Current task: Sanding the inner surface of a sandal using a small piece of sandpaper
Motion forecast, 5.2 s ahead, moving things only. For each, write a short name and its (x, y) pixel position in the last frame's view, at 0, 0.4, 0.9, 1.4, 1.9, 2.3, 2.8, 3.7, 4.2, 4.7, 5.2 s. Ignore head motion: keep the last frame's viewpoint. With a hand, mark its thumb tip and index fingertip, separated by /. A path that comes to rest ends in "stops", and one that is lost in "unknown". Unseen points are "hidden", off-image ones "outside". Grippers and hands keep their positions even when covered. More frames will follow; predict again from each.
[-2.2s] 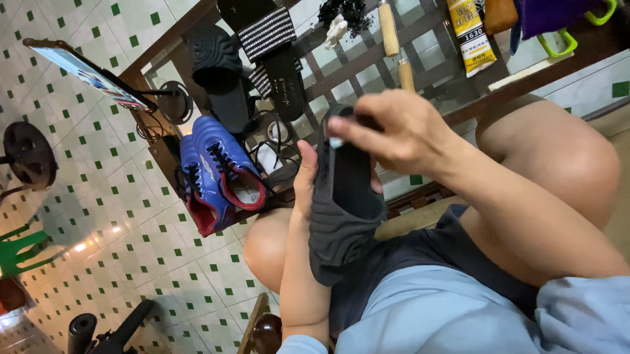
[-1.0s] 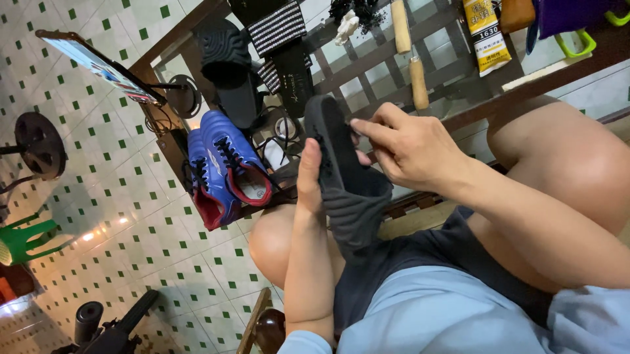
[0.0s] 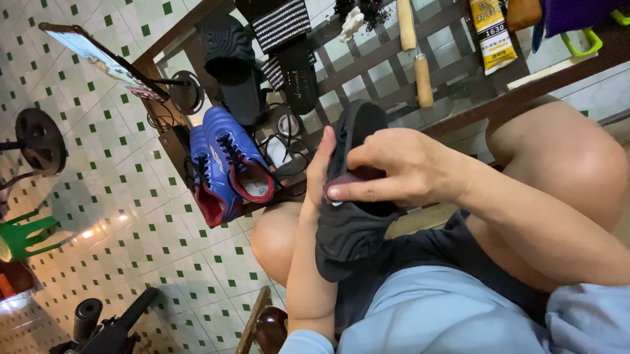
black rubber slide sandal: (352, 205) (353, 195) (349, 198) (354, 196) (360, 185) (363, 178) (362, 175) (343, 150) (342, 137) (351, 139) (344, 136)
small piece of sandpaper: (337, 193) (343, 144) (345, 146) (349, 150) (363, 139) (365, 112) (368, 124) (362, 100) (365, 98) (376, 88) (364, 93)
left hand: (338, 129)/(381, 135) (330, 142)/(375, 137) (321, 137)/(379, 164) (322, 145)/(380, 157) (350, 157)/(350, 103) (358, 165)/(349, 105) (360, 182)/(333, 102) (342, 148)/(301, 109) (335, 146)/(291, 123) (303, 158)/(329, 152) (294, 146)/(303, 133)
right hand: (371, 186)/(335, 194) (369, 135)/(337, 138) (371, 142)/(340, 138) (361, 140)/(344, 136) (388, 125)/(361, 126) (414, 109)/(367, 99) (385, 121)/(364, 121) (389, 110)/(366, 92) (385, 104)/(369, 95) (391, 96)/(380, 86) (380, 103)/(371, 93)

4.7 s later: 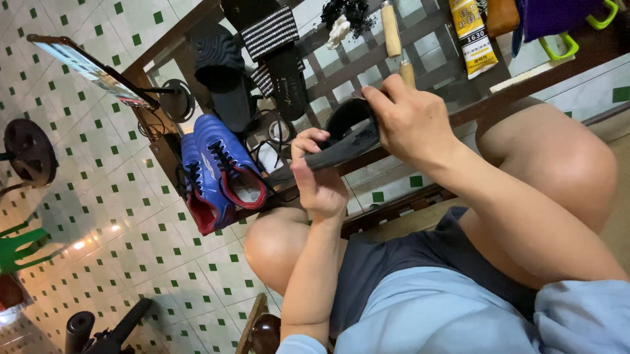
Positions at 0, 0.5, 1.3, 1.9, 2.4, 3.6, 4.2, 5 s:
black rubber slide sandal: (340, 144) (332, 140) (340, 143) (339, 140) (340, 136) (334, 133) (323, 135) (318, 100)
small piece of sandpaper: (362, 93) (351, 98) (348, 101) (345, 98) (346, 98) (340, 95) (332, 84) (306, 132)
left hand: (291, 163)/(317, 157) (283, 151)/(292, 139) (314, 144)/(320, 133) (305, 138)/(318, 130) (306, 140)/(317, 129) (308, 135)/(314, 125) (283, 137)/(307, 126) (321, 146)/(297, 121)
right hand: (377, 100)/(366, 91) (367, 108)/(358, 98) (365, 107)/(356, 97) (363, 102)/(353, 95) (366, 104)/(356, 96) (358, 100)/(351, 96) (348, 91)/(338, 82) (335, 137)/(305, 122)

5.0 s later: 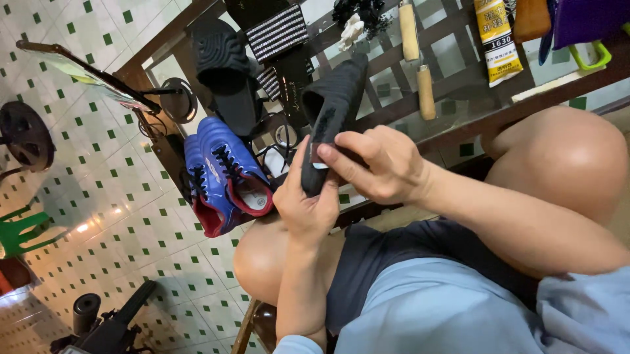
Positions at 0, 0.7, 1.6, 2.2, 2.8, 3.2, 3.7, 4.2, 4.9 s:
black rubber slide sandal: (331, 118) (327, 119) (324, 121) (327, 121) (328, 129) (329, 127) (328, 128) stops
small piece of sandpaper: (320, 159) (331, 123) (329, 161) (329, 154) (334, 120) (334, 132) (339, 123) (338, 124) (338, 117)
left hand: (332, 164)/(308, 141) (333, 164)/(307, 142) (330, 159)/(315, 147) (336, 159)/(318, 146) (335, 157)/(327, 152) stops
right hand: (350, 165)/(318, 148) (359, 130)/(336, 116) (357, 162)/(329, 150) (359, 151)/(328, 143) (364, 119)/(336, 114) (366, 125)/(338, 127) (367, 118)/(343, 117) (375, 123)/(342, 117) (377, 123)/(343, 112)

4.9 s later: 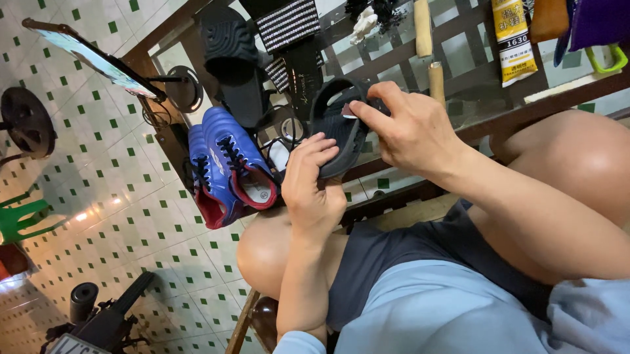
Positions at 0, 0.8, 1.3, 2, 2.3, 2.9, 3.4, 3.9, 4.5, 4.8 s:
black rubber slide sandal: (339, 126) (338, 128) (322, 133) (336, 178) (338, 183) (328, 177) (327, 170) (344, 146) (344, 138) (344, 139)
small piece of sandpaper: (348, 111) (349, 112) (345, 122) (320, 187) (328, 170) (329, 137) (353, 132) (366, 115) (364, 104) (364, 105)
left hand: (340, 151)/(338, 150) (356, 160)/(334, 149) (337, 165)/(280, 139) (294, 192)/(307, 127) (302, 190)/(313, 126) (283, 197)/(269, 137) (281, 195)/(275, 139) (165, 129)/(126, 101) (172, 126)/(136, 95) (173, 119)/(137, 92)
right hand: (388, 119)/(354, 106) (385, 117)/(352, 105) (378, 122)/(348, 119) (353, 188)/(322, 180) (355, 174)/(324, 162) (356, 148)/(327, 132) (357, 154)/(345, 126) (369, 130)/(358, 108) (371, 119)/(359, 100) (371, 120)/(359, 101)

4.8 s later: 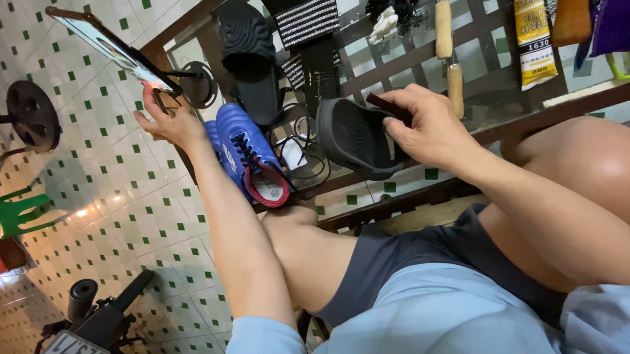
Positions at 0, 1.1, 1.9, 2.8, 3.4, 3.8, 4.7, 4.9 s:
left hand: (184, 115)/(151, 87) (174, 120)/(137, 105) (190, 86)/(125, 100) (191, 75)/(132, 94) (189, 73)/(132, 98) (190, 74)/(133, 98) (168, 94)/(135, 108) (163, 93)/(135, 108)

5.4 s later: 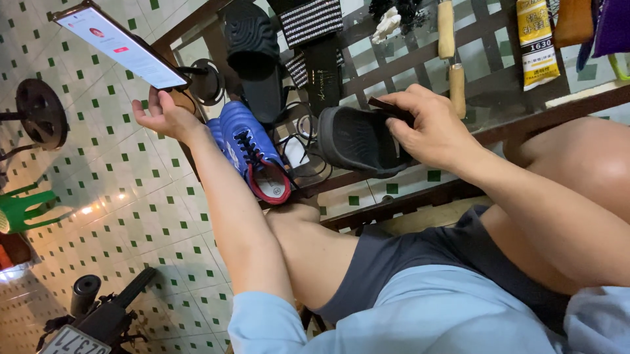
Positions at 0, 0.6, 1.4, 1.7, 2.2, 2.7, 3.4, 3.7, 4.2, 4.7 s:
left hand: (162, 93)/(138, 103) (155, 81)/(133, 98) (138, 80)/(130, 95) (135, 77)/(127, 94) (126, 76)/(129, 87) (156, 76)/(124, 89) (142, 63)/(117, 84) (143, 62)/(116, 84) (174, 57)/(118, 78) (135, 65)/(106, 71)

